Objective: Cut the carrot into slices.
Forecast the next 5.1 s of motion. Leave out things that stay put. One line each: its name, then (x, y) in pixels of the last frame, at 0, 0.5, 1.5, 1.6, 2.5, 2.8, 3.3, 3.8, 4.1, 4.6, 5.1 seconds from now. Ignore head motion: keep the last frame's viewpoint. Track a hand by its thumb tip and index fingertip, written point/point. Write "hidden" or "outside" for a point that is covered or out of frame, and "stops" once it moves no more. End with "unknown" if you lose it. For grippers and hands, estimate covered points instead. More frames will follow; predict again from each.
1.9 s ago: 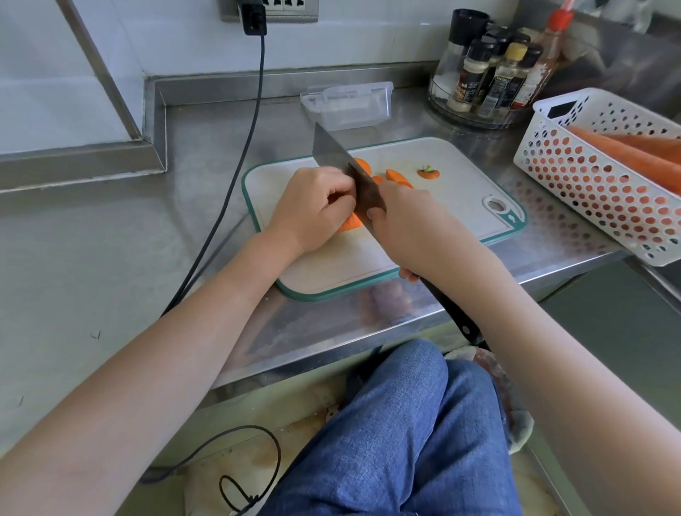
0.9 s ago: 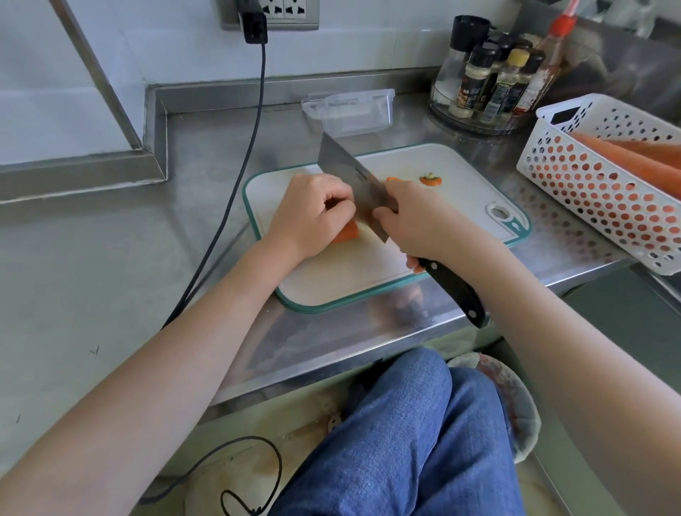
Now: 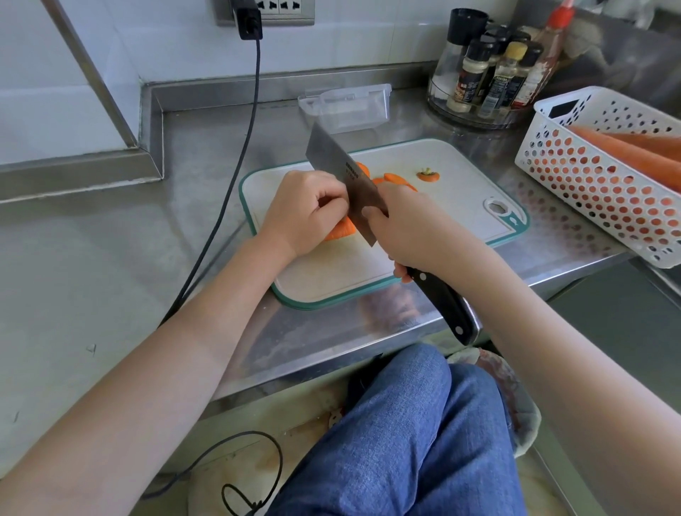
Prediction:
cleaver with black handle: (362, 194) (358, 193) (357, 200) (361, 195) (351, 196) (351, 196) (347, 206) (366, 203) (360, 197) (341, 198) (343, 205)
carrot piece: (342, 228) (341, 228) (336, 230) (335, 229) (333, 232) (334, 231) (329, 232) (323, 215) (325, 228) (320, 230) (316, 232)
left hand: (341, 200)/(342, 217) (341, 200)/(342, 214) (342, 201)/(328, 217) (339, 202)/(325, 219) (333, 201)/(326, 218) (334, 200)/(326, 218) (330, 202)/(319, 219) (334, 225)/(330, 224) (322, 242)/(321, 231) (318, 240)/(318, 231) (316, 239)/(316, 233)
right hand: (369, 200)/(372, 213) (365, 198)/(366, 203) (361, 208)/(367, 217) (368, 204)/(374, 216) (356, 207)/(365, 217) (358, 205)/(365, 220) (361, 226)/(357, 221) (371, 211)/(378, 214) (371, 203)/(379, 211) (360, 215)/(358, 206) (351, 217)/(358, 211)

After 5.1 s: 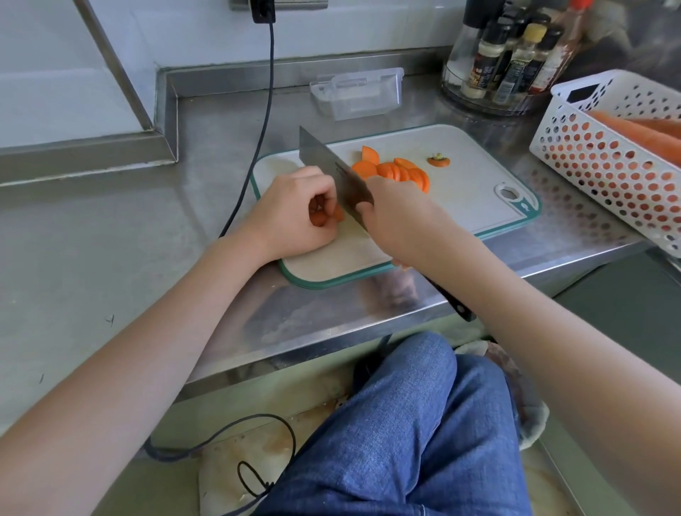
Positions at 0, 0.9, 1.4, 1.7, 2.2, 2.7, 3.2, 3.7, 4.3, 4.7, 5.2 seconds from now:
cleaver with black handle: (352, 188) (358, 187) (351, 187) (362, 179) (346, 183) (338, 193) (335, 181) (332, 189) (354, 189) (341, 193) (360, 186)
left hand: (325, 222)/(324, 216) (335, 217)/(337, 214) (339, 215)/(337, 214) (328, 221)/(330, 215) (326, 219)/(332, 217) (326, 221)/(325, 219) (325, 224)/(316, 217) (324, 224)/(317, 219) (329, 223)/(318, 213) (312, 218)/(305, 212) (318, 213)/(308, 206)
right hand: (360, 200)/(367, 195) (372, 204)/(371, 201) (363, 199)/(366, 191) (366, 188)/(375, 198) (355, 195)/(364, 188) (351, 204)/(353, 200) (344, 194)/(354, 200) (342, 202)/(349, 212) (361, 195)/(369, 203) (352, 203)/(361, 211) (369, 192)/(378, 204)

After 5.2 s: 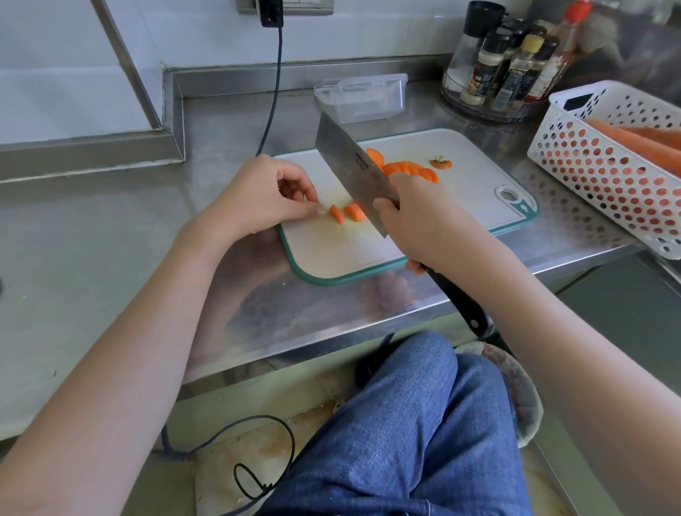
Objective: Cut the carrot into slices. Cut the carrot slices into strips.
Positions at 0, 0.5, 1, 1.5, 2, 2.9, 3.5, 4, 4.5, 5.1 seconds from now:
cleaver with black handle: (370, 186) (361, 190) (358, 202) (433, 172) (482, 176) (497, 180) (499, 182) (486, 190) (491, 182) (492, 186)
carrot piece: (337, 214) (337, 214) (337, 214) (346, 210) (348, 191) (390, 174) stops
bunch of carrot slices: (405, 170) (405, 170) (405, 170) (405, 170) (405, 170) (431, 174) (430, 185) (438, 188) (442, 182) (454, 191)
half-moon carrot slices: hidden hidden hidden hidden (433, 182) (433, 180) (433, 196) (445, 201) (447, 194) (453, 200)
left hand: (327, 213)/(317, 205) (328, 221)/(322, 211) (322, 207)/(315, 198) (344, 209)/(344, 201) (328, 196)/(332, 197) (448, 198)/(438, 164) (431, 216)/(444, 180) (439, 211)/(448, 182) (453, 208)/(444, 189) (465, 220)/(443, 189)
right hand: (379, 192)/(387, 204) (369, 200)/(380, 208) (365, 212)/(374, 217) (446, 178)/(448, 195) (490, 186)/(486, 198) (499, 189)/(490, 197) (500, 190)/(490, 201) (486, 198)/(481, 212) (492, 193)/(484, 200) (492, 196)/(485, 207)

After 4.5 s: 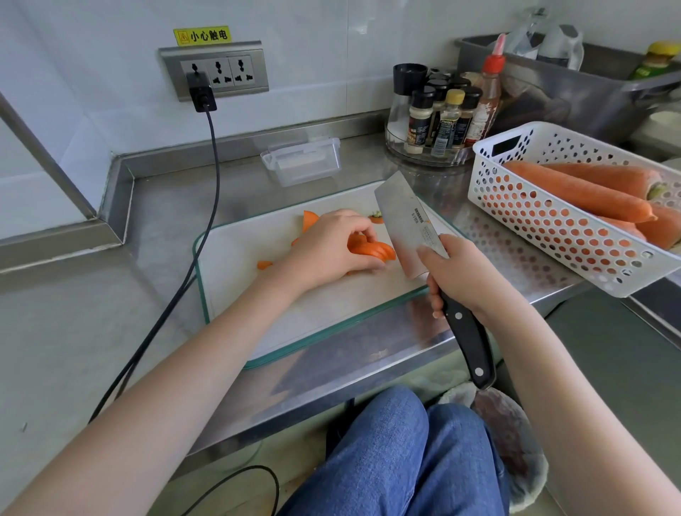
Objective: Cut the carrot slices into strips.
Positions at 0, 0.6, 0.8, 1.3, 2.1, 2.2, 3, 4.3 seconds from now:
cleaver with black handle: (420, 236) (420, 241) (423, 242) (425, 242) (424, 241) (423, 241) (424, 241) (401, 239)
bunch of carrot slices: (362, 246) (370, 256) (373, 256) (358, 264) (350, 261) (350, 263) (311, 244) (299, 243)
half-moon carrot slices: (379, 251) (383, 259) (384, 257) (375, 267) (375, 268) (374, 268) (378, 269) (370, 265)
left hand: (386, 266)/(375, 247) (398, 278)/(369, 250) (401, 279)/(371, 248) (387, 280)/(388, 246) (377, 285)/(382, 252) (381, 281)/(384, 253) (329, 258)/(324, 240) (381, 270)/(379, 254)
right hand: (421, 247)/(418, 254) (421, 251)/(417, 262) (425, 254)/(421, 261) (426, 249)/(421, 258) (424, 248)/(420, 260) (424, 248)/(420, 259) (425, 248)/(419, 260) (403, 250)/(403, 261)

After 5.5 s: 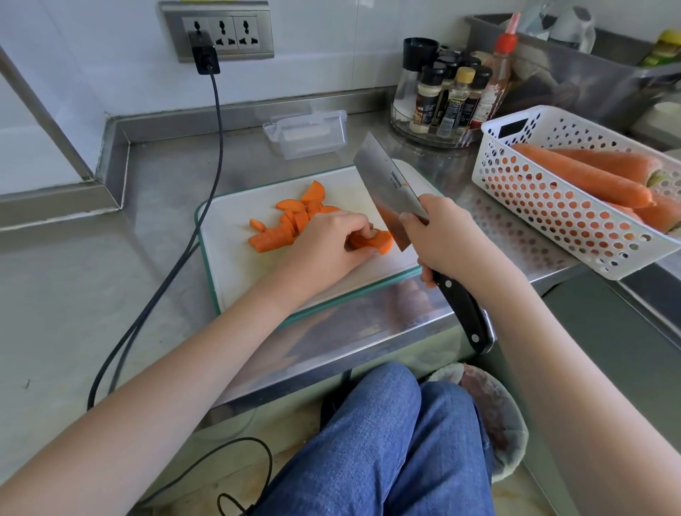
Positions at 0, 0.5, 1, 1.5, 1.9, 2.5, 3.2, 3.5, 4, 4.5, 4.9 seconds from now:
cleaver with black handle: (402, 207) (404, 204) (413, 197) (399, 207) (397, 218) (396, 209) (383, 215) (401, 207) (390, 210) (382, 214) (389, 216)
right hand: (409, 209)/(414, 223) (411, 209)/(418, 224) (420, 200)/(426, 216) (408, 209)/(416, 225) (403, 224)/(411, 236) (408, 212)/(419, 228) (392, 228)/(400, 234) (407, 208)/(415, 224) (401, 209)/(411, 227) (390, 224)/(398, 231) (396, 222)/(407, 232)

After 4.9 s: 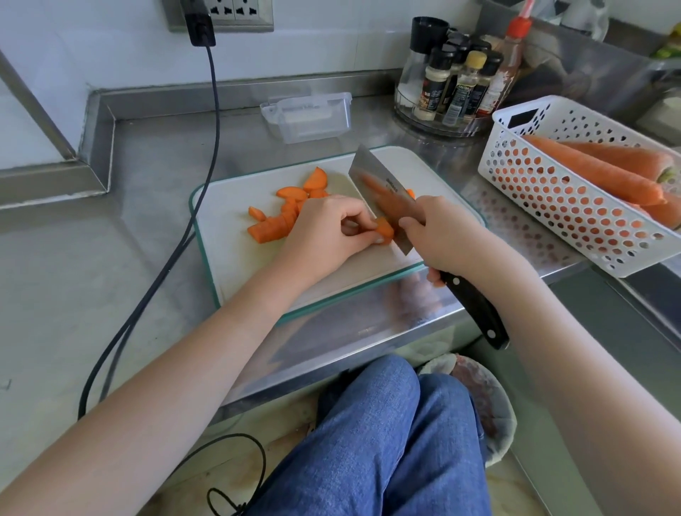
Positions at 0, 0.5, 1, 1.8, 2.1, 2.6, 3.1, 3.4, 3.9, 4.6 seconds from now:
cleaver with black handle: (398, 207) (404, 193) (394, 202) (386, 193) (383, 198) (395, 194) (415, 201) (426, 203) (438, 179) (439, 179)
left hand: (379, 235)/(372, 231) (369, 238)/(368, 229) (368, 236)/(367, 233) (364, 237)/(360, 231) (363, 236)/(360, 233) (363, 232)/(360, 229) (362, 189)/(379, 168) (398, 189)/(412, 164) (389, 187)/(408, 153) (360, 140)/(367, 139)
right hand: (405, 214)/(416, 225) (412, 195)/(414, 202) (403, 209)/(412, 212) (398, 197)/(403, 209) (394, 203)/(399, 211) (404, 205)/(409, 215) (426, 205)/(412, 190) (436, 196)/(397, 163) (442, 183)/(441, 191) (463, 187)/(472, 180)

